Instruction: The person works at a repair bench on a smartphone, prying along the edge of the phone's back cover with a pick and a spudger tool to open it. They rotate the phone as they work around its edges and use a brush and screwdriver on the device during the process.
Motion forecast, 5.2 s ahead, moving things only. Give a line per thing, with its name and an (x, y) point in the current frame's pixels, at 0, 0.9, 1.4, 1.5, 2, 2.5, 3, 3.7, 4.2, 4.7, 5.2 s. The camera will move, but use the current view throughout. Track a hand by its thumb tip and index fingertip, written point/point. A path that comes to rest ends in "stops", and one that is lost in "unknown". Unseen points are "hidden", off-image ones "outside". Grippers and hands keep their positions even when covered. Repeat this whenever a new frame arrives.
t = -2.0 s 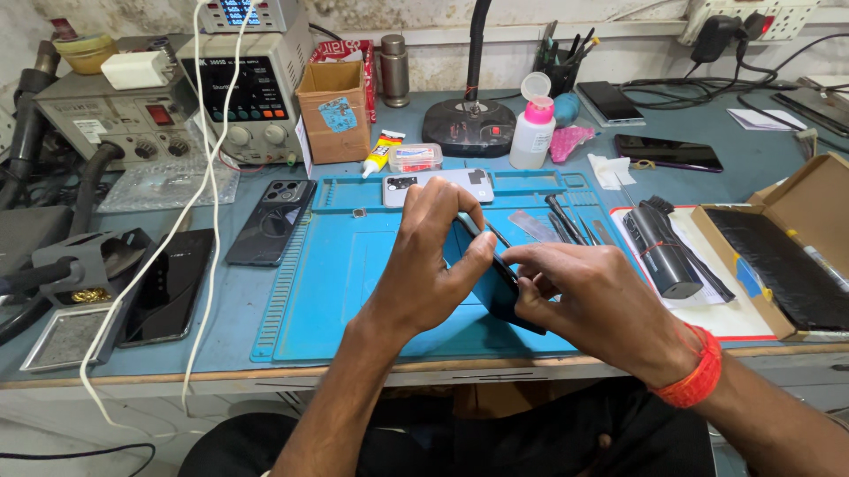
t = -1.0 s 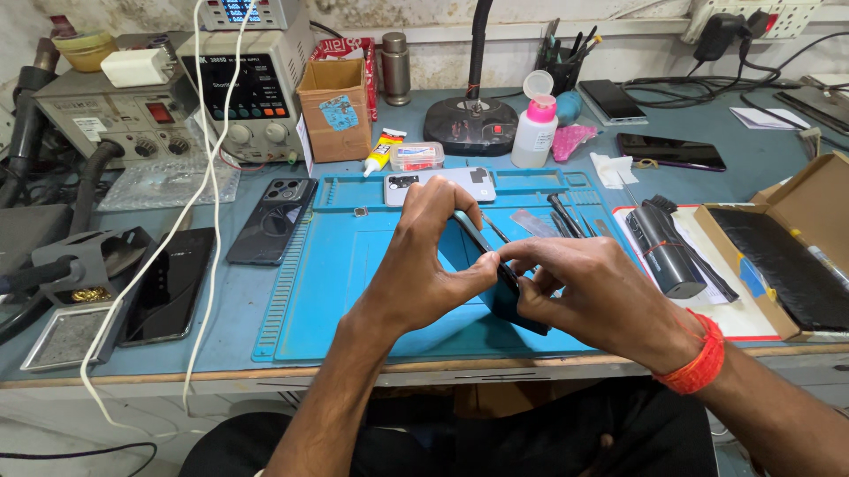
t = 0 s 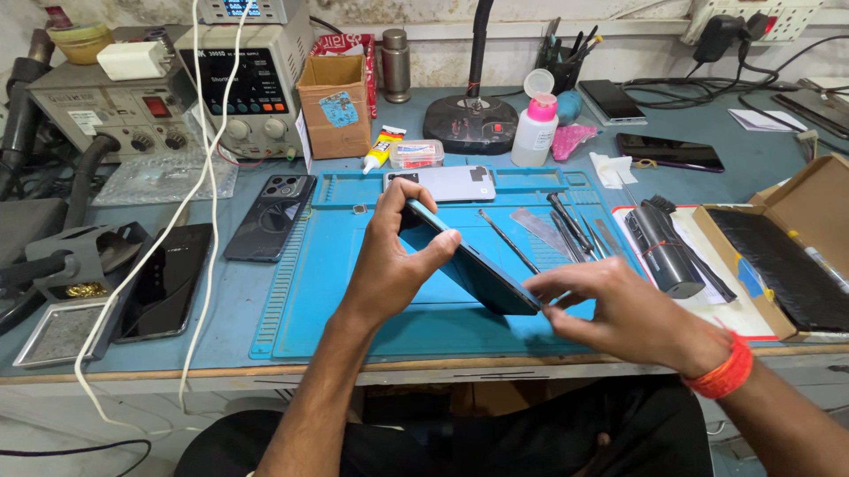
blue-framed smartphone with black screen: (472, 266) (510, 250) (503, 245) (505, 246) (505, 245) (501, 247) (510, 248) (516, 251) (521, 251) (495, 242) (500, 247)
left hand: (455, 237)/(428, 213) (523, 274)/(464, 177) (543, 285)/(495, 180) (542, 285)/(492, 180) (564, 287)/(491, 182) (559, 283)/(482, 188) (569, 290)/(485, 194) (570, 288)/(486, 192) (572, 288)/(493, 196) (549, 274)/(470, 192) (555, 276)/(467, 198)
right hand: (545, 314)/(524, 287) (524, 197)/(523, 201) (521, 197)/(504, 207) (518, 199)/(506, 208) (497, 200)/(500, 204) (494, 204)/(493, 203) (487, 197)/(501, 207) (501, 210)/(490, 189) (515, 210)/(507, 197) (513, 188)/(507, 197) (537, 232)/(535, 243)

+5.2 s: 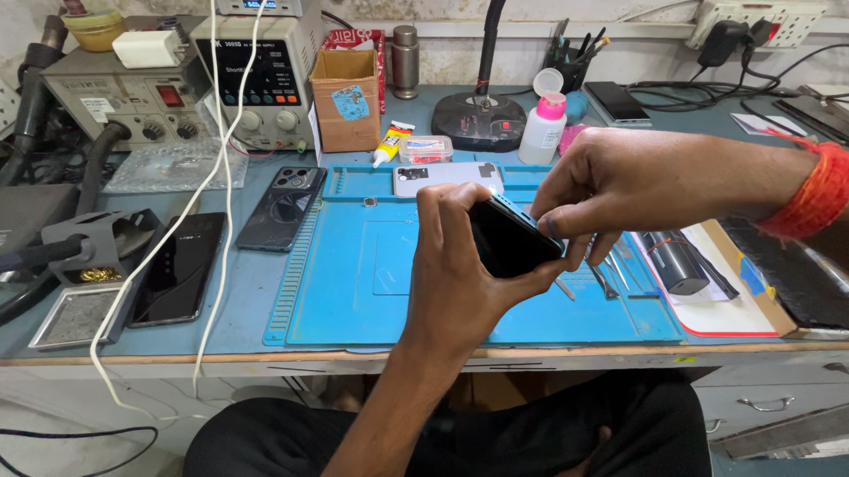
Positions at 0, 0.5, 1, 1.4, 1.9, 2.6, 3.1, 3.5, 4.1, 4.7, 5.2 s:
blue-framed smartphone with black screen: (511, 241) (507, 242) (505, 237) (501, 233) (486, 233) (467, 217) (464, 208) (468, 222) (476, 238) (474, 242) (445, 233)
black flat-handled brush: (598, 274) (598, 274) (598, 274) (598, 274) (598, 274) (598, 274) (598, 274) (598, 230) (635, 53) (602, 74) (598, 80)
left hand: (565, 270)/(481, 191) (571, 272)/(485, 199) (560, 270)/(473, 197) (555, 264)/(466, 191) (547, 257)/(453, 198) (523, 252)/(444, 186) (517, 233)/(443, 174) (521, 246)/(448, 183) (525, 266)/(452, 204) (525, 274)/(443, 209) (507, 267)/(411, 195)
right hand: (548, 227)/(544, 238) (561, 251)/(567, 249) (535, 273)/(527, 236) (548, 250)/(525, 220) (544, 182)/(533, 195) (578, 255)/(567, 276) (599, 225)/(593, 231) (582, 257)/(595, 265) (614, 66)/(616, 72) (589, 88)/(589, 93) (590, 87)/(588, 91)

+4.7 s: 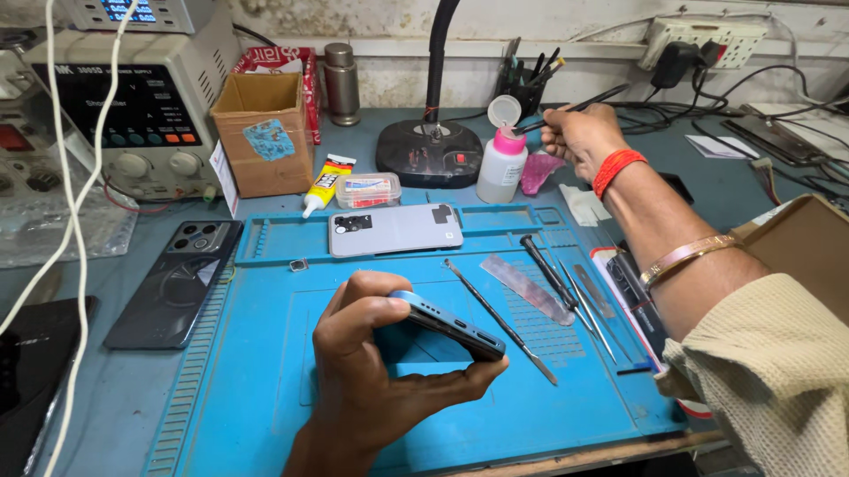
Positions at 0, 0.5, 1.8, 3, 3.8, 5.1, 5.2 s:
blue-framed smartphone with black screen: (431, 334) (391, 330) (430, 298) (427, 297) (420, 297) (399, 379) (402, 372)
left hand: (497, 361)/(386, 303) (475, 361)/(339, 289) (484, 339)/(410, 243) (486, 339)/(409, 243) (485, 328)/(398, 247) (471, 405)/(366, 343) (474, 398)/(367, 335)
right hand: (547, 112)/(547, 116) (548, 111)/(546, 116) (542, 221)/(536, 235) (524, 264)/(540, 238) (510, 314)/(535, 293) (574, 306)/(607, 287) (597, 227)/(618, 219)

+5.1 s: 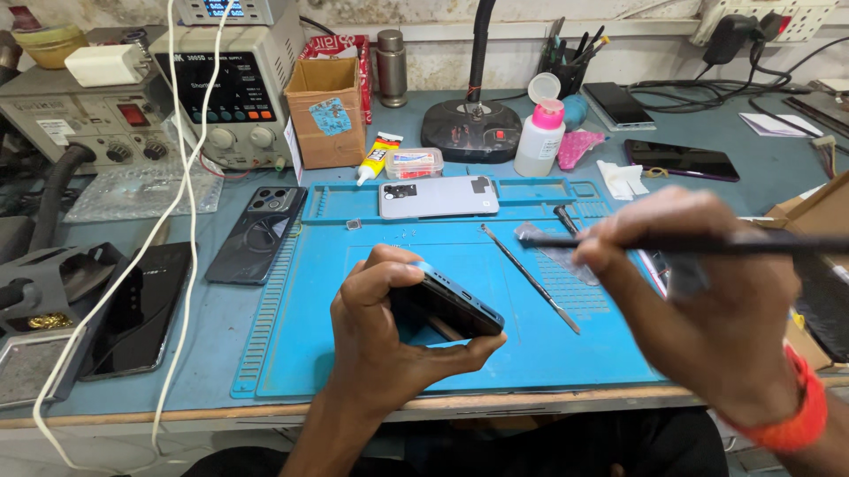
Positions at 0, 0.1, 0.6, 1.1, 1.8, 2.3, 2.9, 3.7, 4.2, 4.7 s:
blue-framed smartphone with black screen: (438, 307) (440, 302) (442, 302) (439, 293) (438, 251) (437, 253) (440, 256) stops
black flat-handled brush: (690, 244) (688, 162) (623, 80) (606, 98) (552, 171) (550, 174) (569, 168) (637, 200) (658, 218) (644, 218)
left hand: (498, 339)/(412, 270) (502, 333)/(413, 265) (499, 333)/(414, 262) (501, 321)/(410, 247) (497, 285)/(413, 205) (498, 287)/(414, 206) (500, 288)/(413, 208) (502, 292)/(415, 212) stops
right hand: (591, 247)/(619, 229) (618, 183)/(637, 175) (594, 81)/(596, 85) (593, 87)/(591, 93) (542, 174)/(539, 184) (536, 187)/(532, 192) (540, 192)/(538, 196) (541, 252)/(555, 224) (546, 256)/(559, 227) (534, 256)/(551, 231)

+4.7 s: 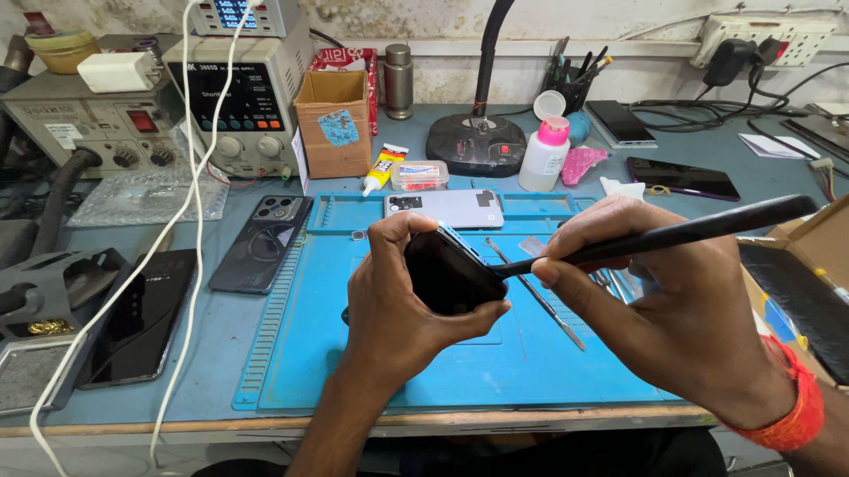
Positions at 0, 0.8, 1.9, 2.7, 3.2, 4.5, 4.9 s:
blue-framed smartphone with black screen: (448, 273) (455, 274) (429, 278) (434, 281) stops
black flat-handled brush: (653, 238) (642, 264) (643, 262) (646, 259) (628, 267) (664, 253) (668, 236)
left hand: (508, 308)/(425, 227) (513, 308)/(434, 229) (488, 303)/(393, 230) (493, 308)/(400, 233) (496, 312)/(403, 234) stops
right hand: (542, 273)/(559, 248) (533, 280)/(557, 260) (610, 255)/(598, 255) (613, 255)/(607, 249) (598, 265)/(597, 250) (634, 244)/(623, 240) (660, 225)/(674, 199)

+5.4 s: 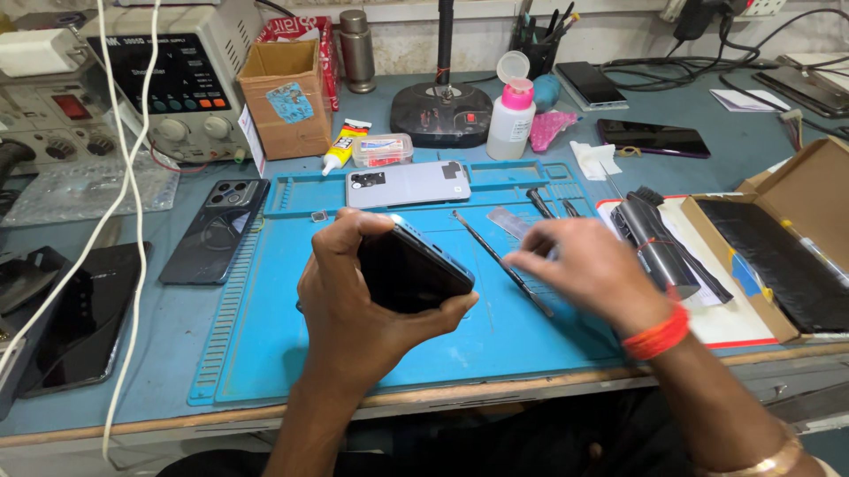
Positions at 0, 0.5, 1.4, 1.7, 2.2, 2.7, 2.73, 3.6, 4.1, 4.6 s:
blue-framed smartphone with black screen: (410, 269) (413, 284) (419, 324) (421, 321) (424, 326) (429, 281) (426, 277) (388, 260) (383, 257) (381, 257)
thin metal spudger: (504, 264) (548, 271) (679, 375) (683, 404) (663, 424) (726, 340) (725, 333) (679, 272) (583, 402) (529, 398)
left hand: (470, 300)/(377, 226) (474, 314)/(385, 241) (514, 355)/(489, 298) (516, 349)/(497, 288) (515, 362)/(511, 301) (479, 315)/(419, 235) (476, 310)/(411, 231) (455, 274)/(352, 218) (450, 257)/(343, 221) (450, 249)/(344, 221)
right hand: (514, 261)/(532, 254) (532, 252)/(541, 260) (591, 346)/(601, 335) (572, 364)/(588, 356) (562, 383)/(577, 379) (551, 308)/(571, 296) (547, 302)/(567, 289) (514, 256)/(527, 244) (466, 278)/(483, 274) (452, 274)/(470, 274)

